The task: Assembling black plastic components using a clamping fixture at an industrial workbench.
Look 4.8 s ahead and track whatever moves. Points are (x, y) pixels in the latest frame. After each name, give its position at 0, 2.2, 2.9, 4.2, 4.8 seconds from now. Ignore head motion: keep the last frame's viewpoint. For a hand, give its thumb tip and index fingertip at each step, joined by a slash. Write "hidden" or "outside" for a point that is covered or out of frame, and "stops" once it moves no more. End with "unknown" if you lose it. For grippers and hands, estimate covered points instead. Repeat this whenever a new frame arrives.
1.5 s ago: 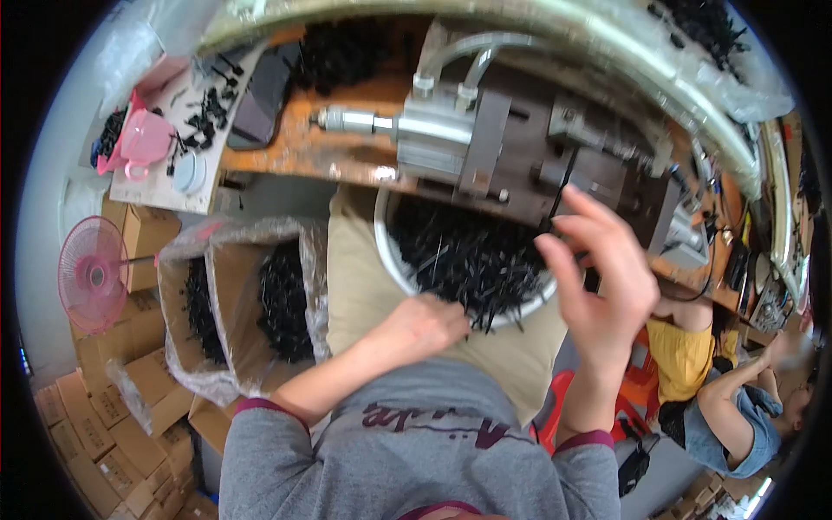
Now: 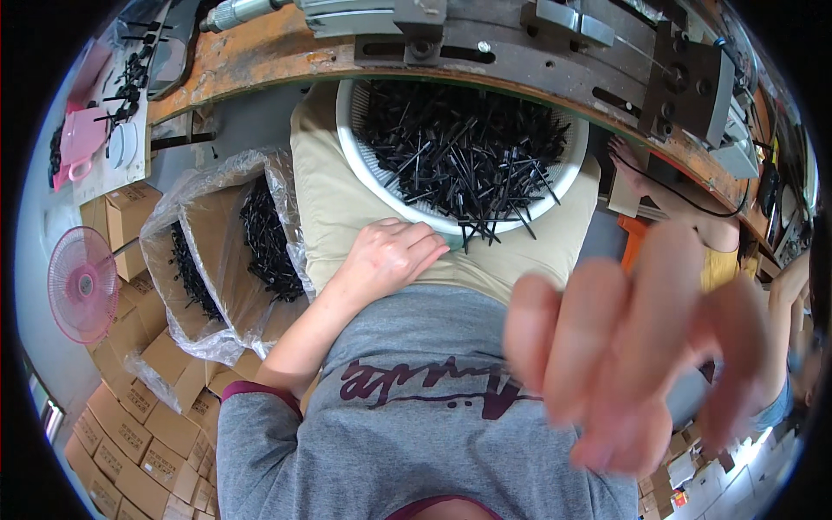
left hand: (440, 253)/(428, 251) (373, 160)/(354, 144) (361, 155)/(336, 116) (347, 182)/(317, 149) (349, 182)/(328, 152)
right hand: (647, 498)/(663, 450) (481, 220)/(472, 175) (476, 166)/(459, 118) unknown

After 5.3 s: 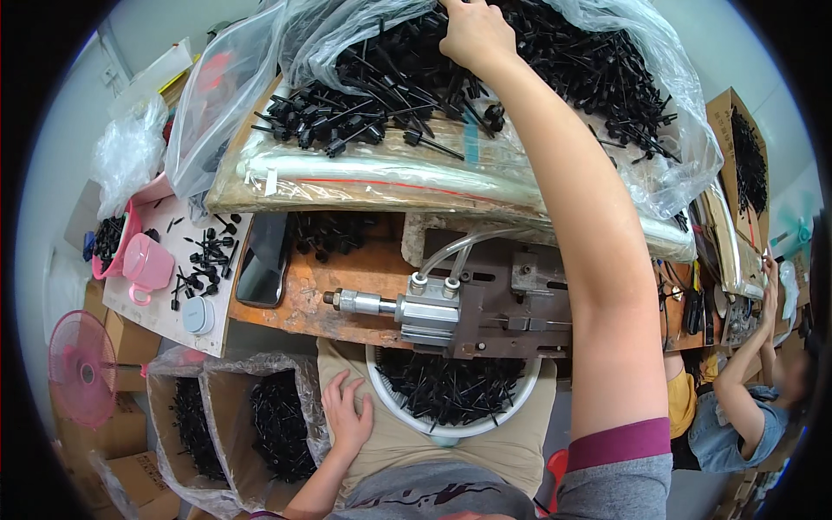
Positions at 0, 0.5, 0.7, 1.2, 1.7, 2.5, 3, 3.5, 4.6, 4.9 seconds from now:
small bunch of black plastic stems: hidden (528, 45) (562, 69) (581, 132) (630, 138) (582, 359) (611, 354) (606, 385) (584, 394) (592, 379)
black plastic stem with knob: hidden hidden hidden hidden hidden (519, 393) (535, 401) (520, 319) hidden hidden
left hand: (367, 398)/(361, 383) (365, 397)/(361, 382) (366, 396)/(361, 382) (363, 394)/(357, 380) (365, 399)/(350, 376) (506, 418)/(534, 394) (507, 433)/(530, 416) (511, 374)/(519, 355) (510, 383)/(514, 362) (513, 374)/(519, 355)
right hand: (451, 37)/(448, 8) (528, 67)/(523, 27) (553, 92)/(549, 54) (567, 151)/(575, 106) (619, 137)/(621, 132) (565, 369)/(564, 342) (612, 359)/(612, 334) (580, 387)/(608, 377) (551, 404)/(575, 377) (558, 408)/(597, 369)

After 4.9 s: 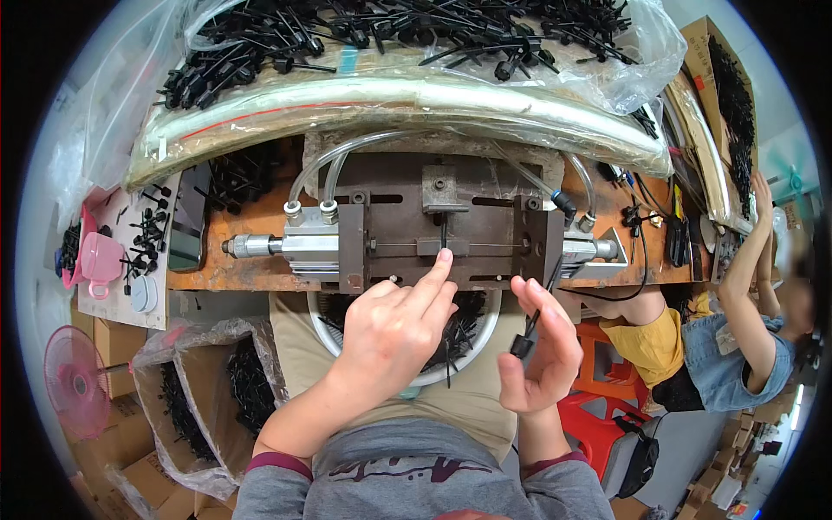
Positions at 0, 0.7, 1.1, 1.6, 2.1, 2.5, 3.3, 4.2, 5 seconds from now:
small bunch of black plastic stems: (534, 316) (443, 246) (443, 243) hidden hidden hidden hidden hidden hidden
black plastic stem with knob: hidden hidden hidden hidden hidden (466, 65) (443, 245) (443, 240) hidden
bunch of black plastic stems: hidden hidden hidden hidden (509, 51) (535, 56) (579, 45) (573, 49) (500, 277)
left hand: (444, 312)/(446, 289) (436, 25)/(445, 6) (459, 30)/(471, 22) (471, 62)/(478, 45) (458, 55)/(462, 46) (470, 28)/(475, 20) (442, 331)/(447, 306) (440, 309)/(443, 289) (428, 341)/(423, 304)
right hand: (493, 353)/(538, 302) (445, 310)/(446, 294) (442, 310)/(441, 287) (527, 126)/(537, 106) (530, 76)/(514, 41) (535, 75)/(548, 58) (572, 28)/(569, 26) (561, 52)/(562, 41) (490, 279)/(485, 260)

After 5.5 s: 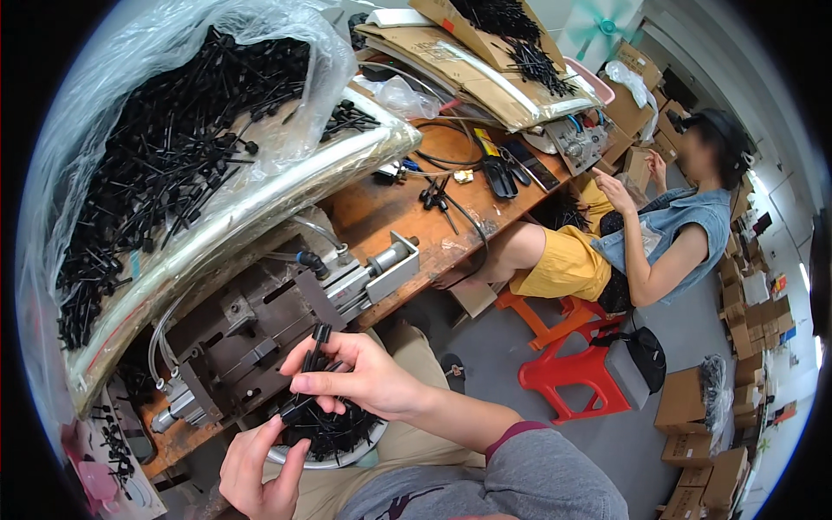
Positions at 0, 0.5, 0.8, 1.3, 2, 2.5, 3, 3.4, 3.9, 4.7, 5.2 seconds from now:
bunch of black plastic stems: (307, 377) (308, 378) (308, 384) (314, 381) (316, 383) (325, 378) (321, 383) (318, 386) (354, 366) (330, 393) (335, 398)
black plastic stem with knob: hidden hidden (269, 430) (241, 379) (254, 356) (255, 350) (252, 348) (254, 350) (262, 346) hidden hidden
left hand: (299, 444)/(270, 417) (300, 448)/(268, 417) (280, 441)/(252, 422) (267, 424)/(258, 402) (274, 411)/(276, 384) (268, 408)/(272, 378) (261, 406)/(269, 377) (274, 397)/(274, 377) (299, 396)/(286, 381) (319, 444)/(301, 405) (310, 457)/(302, 431)
right hand: (298, 381)/(285, 367) (301, 382)/(280, 358) (304, 379)/(285, 362) (307, 383)/(299, 377) (310, 385)/(302, 379) (316, 381)/(312, 375) unknown

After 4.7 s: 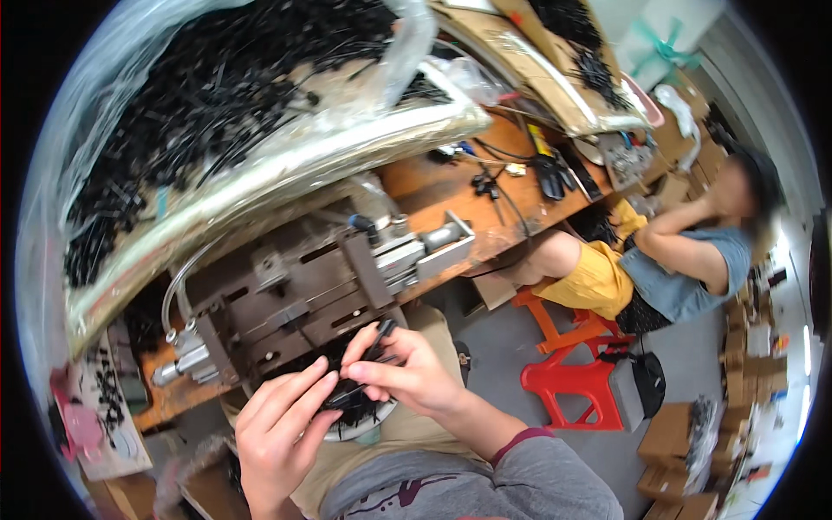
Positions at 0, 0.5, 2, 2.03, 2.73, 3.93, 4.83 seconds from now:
bunch of black plastic stems: (363, 368) (368, 375) (401, 349) (399, 350) (389, 359) (422, 349) (363, 368)
black plastic stem with knob: hidden hidden hidden hidden hidden (287, 312) (298, 344)
left hand: (339, 419)/(332, 377) (325, 431)/(324, 404) (326, 368)/(313, 353) (327, 367)/(315, 352) (361, 398)/(344, 362) (326, 367)/(315, 350) (347, 408)/(330, 387)
right hand: (354, 370)/(347, 358) (358, 381)/(349, 368) (412, 358)/(406, 344) (411, 360)/(405, 345) (382, 371)/(379, 360) (417, 359)/(417, 341) (358, 379)/(357, 352)

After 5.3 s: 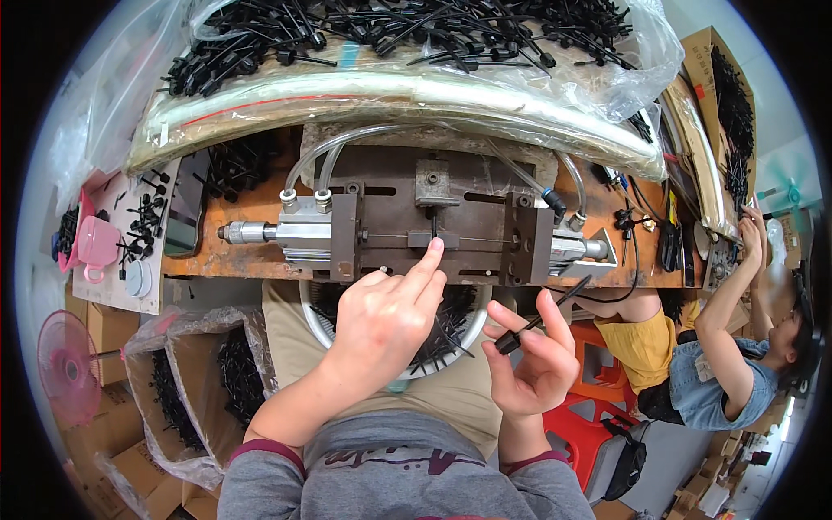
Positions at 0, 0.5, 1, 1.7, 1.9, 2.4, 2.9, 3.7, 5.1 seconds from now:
bunch of black plastic stems: (536, 320) (469, 298) (436, 242) (427, 260) hidden hidden hidden hidden hidden
bunch of black plastic stems: hidden hidden hidden hidden (476, 23) (421, 24) outside (540, 211) (520, 342)
left hand: (429, 302)/(431, 280) (431, 311)/(432, 291) (433, 391)/(434, 359) (422, 388)/(416, 377) (429, 393)/(424, 384) (434, 404)/(436, 395) (443, 415)/(452, 385) (424, 336)/(383, 259) (428, 303)/(431, 281)
right hand: (480, 340)/(528, 323) (455, 340)/(464, 322) (436, 305)/(435, 285) (508, 142)/(516, 125) (483, 31)/(481, 4) (434, 42)/(441, 16) outside (509, 196)/(492, 214) (496, 301)/(509, 282)

